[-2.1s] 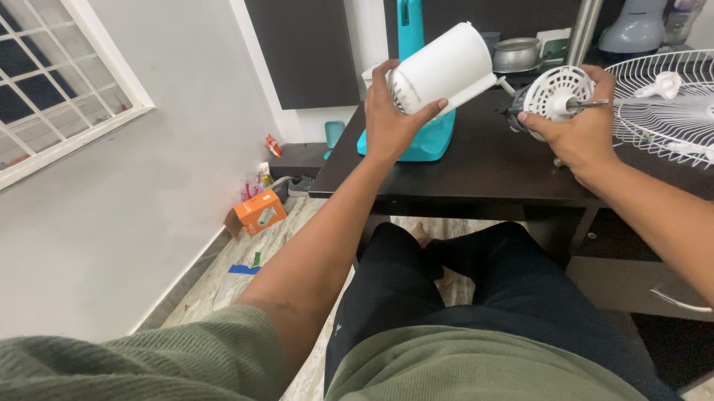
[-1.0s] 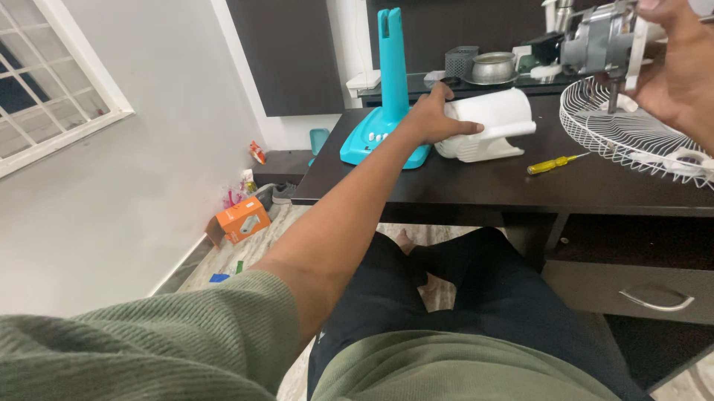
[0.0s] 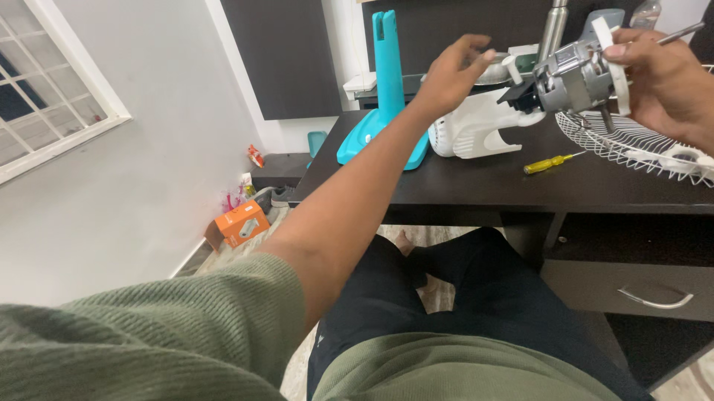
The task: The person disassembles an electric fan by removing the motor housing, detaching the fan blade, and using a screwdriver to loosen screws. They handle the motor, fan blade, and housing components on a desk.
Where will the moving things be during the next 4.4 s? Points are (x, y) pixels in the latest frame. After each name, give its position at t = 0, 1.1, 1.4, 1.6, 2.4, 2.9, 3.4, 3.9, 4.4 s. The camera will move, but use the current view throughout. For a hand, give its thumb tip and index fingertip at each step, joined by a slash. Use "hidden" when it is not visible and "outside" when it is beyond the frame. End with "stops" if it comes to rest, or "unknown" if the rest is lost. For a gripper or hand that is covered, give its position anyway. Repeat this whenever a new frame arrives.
white plastic motor housing: (474, 126) (502, 117) (503, 119) (507, 118) (514, 119) (515, 122) (508, 121) stops
fan motor with white vented plate and shaft: (580, 78) (604, 34) (572, 53) (555, 61) (531, 64) (530, 70) (519, 76) (547, 75) (540, 76)
left hand: (494, 59)/(485, 40) (504, 171)/(463, 108) (503, 170)/(465, 106) (506, 170)/(472, 101) (511, 172)/(477, 101) (504, 174)/(475, 121) (499, 177)/(473, 119) (492, 169)/(469, 104) (493, 172)/(471, 114)
right hand: (604, 62)/(590, 49) (632, 15)/(616, 38) (589, 30)/(592, 39) (552, 56)/(573, 21) (514, 79)/(527, 31) (524, 87)/(534, 39) (508, 106)/(515, 47) (542, 94)/(553, 61) (531, 97)/(540, 60)

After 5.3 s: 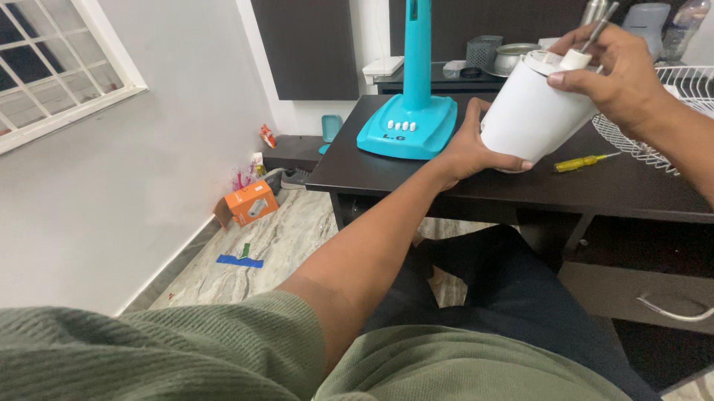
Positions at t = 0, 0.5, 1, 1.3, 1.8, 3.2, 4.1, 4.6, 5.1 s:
white plastic motor housing: (535, 114) (527, 114) (513, 125) (510, 124) (506, 125) (514, 130) (505, 134) (505, 135) (512, 129)
fan motor with white vented plate and shaft: (563, 66) (544, 61) (516, 77) (512, 80) (509, 81) (501, 89) (487, 93) (487, 95) (519, 79)
left hand: (524, 169)/(495, 114) (538, 146)/(487, 106) (528, 137)/(474, 84) (521, 137)/(473, 74) (507, 136)/(479, 76) (481, 118)/(480, 86) (473, 126)/(467, 83) (472, 121)/(471, 80) (467, 114)/(479, 81)
right hand: (556, 85)/(560, 53) (515, 73)/(557, 62) (530, 74)/(556, 50) (523, 80)/(545, 63) (520, 78)/(522, 85) (513, 102)/(491, 74) (503, 104)/(475, 88) (493, 114)/(477, 87) (534, 117)/(523, 76)

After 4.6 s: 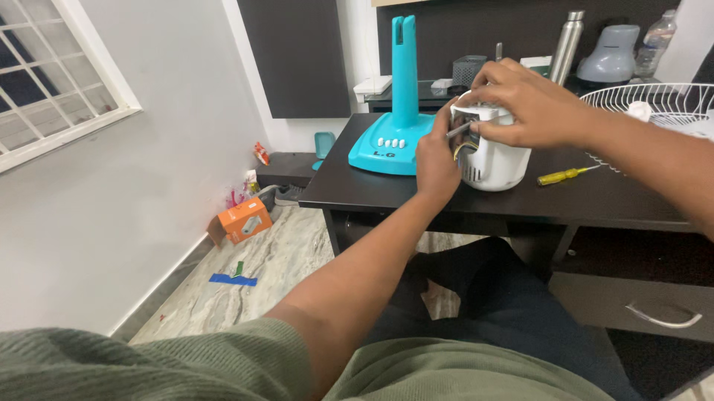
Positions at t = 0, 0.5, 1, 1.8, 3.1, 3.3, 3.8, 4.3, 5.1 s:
white plastic motor housing: (493, 149) (500, 143) (500, 144) (490, 141) (491, 137) (494, 135) (495, 139) (499, 139) (502, 138)
fan motor with white vented plate and shaft: (474, 111) (504, 95) (503, 98) (497, 94) (481, 93) (485, 94) (488, 97) (501, 133) (516, 157)
left hand: (460, 136)/(458, 98) (457, 129)/(467, 97) (436, 117)/(437, 90) (513, 125)/(497, 91) (495, 114)/(480, 88) (500, 118)/(482, 86) (507, 116)/(483, 83) (505, 158)/(505, 88) (490, 178)/(512, 117)
right hand: (480, 130)/(464, 104) (519, 131)/(507, 93) (500, 141)/(486, 85) (476, 154)/(509, 85) (475, 165)/(509, 98) (479, 162)/(513, 99) (481, 168)/(516, 103) (488, 175)/(521, 108) (549, 157)/(536, 138)

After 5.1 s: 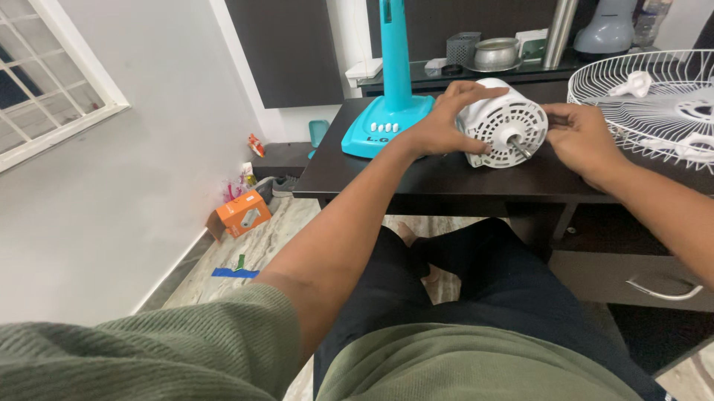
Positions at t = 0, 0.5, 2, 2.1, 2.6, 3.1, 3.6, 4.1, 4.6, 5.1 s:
white plastic motor housing: (494, 115) (493, 117) (501, 111) (502, 110) (508, 111) (507, 110) (505, 108) (497, 110) stops
fan motor with white vented plate and shaft: (509, 134) (505, 136) (528, 126) (531, 124) (541, 119) (543, 118) (540, 117) (532, 119) stops
left hand: (483, 157)/(503, 93) (476, 165)/(494, 83) (511, 161)/(485, 79) (505, 160)/(476, 75) (487, 150)/(465, 90) (487, 143)/(463, 95) (505, 144)/(492, 121) (483, 138)/(488, 126) (479, 140)/(480, 133) (498, 149)/(493, 137)
right hand: (543, 133)/(529, 113) (522, 133)/(523, 102) (510, 152)/(532, 88) (512, 147)/(537, 88) (546, 113)/(568, 87) (551, 109)/(570, 87) (546, 113)/(566, 88) (515, 136)/(557, 85) (510, 142)/(559, 85) (518, 146)/(554, 91)

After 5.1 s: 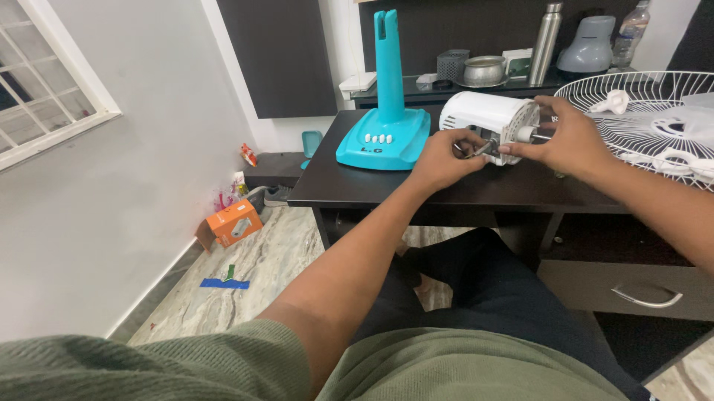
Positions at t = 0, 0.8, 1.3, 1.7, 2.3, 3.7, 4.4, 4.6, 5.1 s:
white plastic motor housing: (484, 121) (480, 124) (487, 100) (463, 109) (467, 120) (478, 103) (474, 109) stops
fan motor with white vented plate and shaft: (519, 131) (512, 131) (522, 102) (493, 119) (499, 130) (510, 111) (515, 121) stops
small white plastic bracket: (611, 102) (611, 102) (611, 102) (611, 102) hidden (604, 100) (526, 86) (488, 105) (476, 115)
left hand: (488, 159)/(483, 147) (479, 138)/(460, 104) (476, 150)/(459, 108) (474, 163)/(458, 95) (492, 157)/(449, 97) (476, 137)/(468, 107) (494, 134)/(484, 115) (491, 131)/(484, 115) (483, 127)/(477, 123)
right hand: (506, 156)/(539, 104) (503, 160)/(533, 110) (527, 142)/(526, 70) (519, 123)/(473, 106) (553, 111)/(556, 76) (614, 106)/(616, 104) (557, 73)/(551, 69) (518, 88)/(510, 86) (611, 121)/(606, 114)

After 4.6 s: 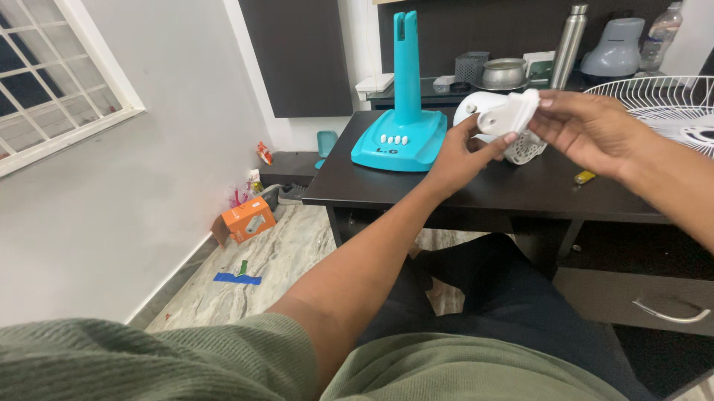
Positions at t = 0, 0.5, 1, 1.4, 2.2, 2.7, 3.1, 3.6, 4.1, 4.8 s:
small white plastic bracket: (509, 115) (496, 124) (496, 126) (494, 131) (497, 139) (483, 158) (479, 152) (475, 144) (470, 136) (471, 136)
left hand: (510, 140)/(504, 124) (502, 136)/(496, 131) (503, 138)/(497, 136) (500, 142)/(486, 136) (502, 149)/(486, 141) (478, 159)/(487, 133) (497, 161)/(497, 154) (496, 162)/(494, 157) stops
right hand: (541, 98)/(533, 95) (637, 134)/(633, 126) (636, 160)/(634, 158) (632, 165)/(633, 160) (572, 126)/(566, 113) (521, 157)/(514, 156) (521, 153)/(515, 153) (517, 154)/(512, 152) (517, 157)/(513, 150) (515, 156)/(513, 157)

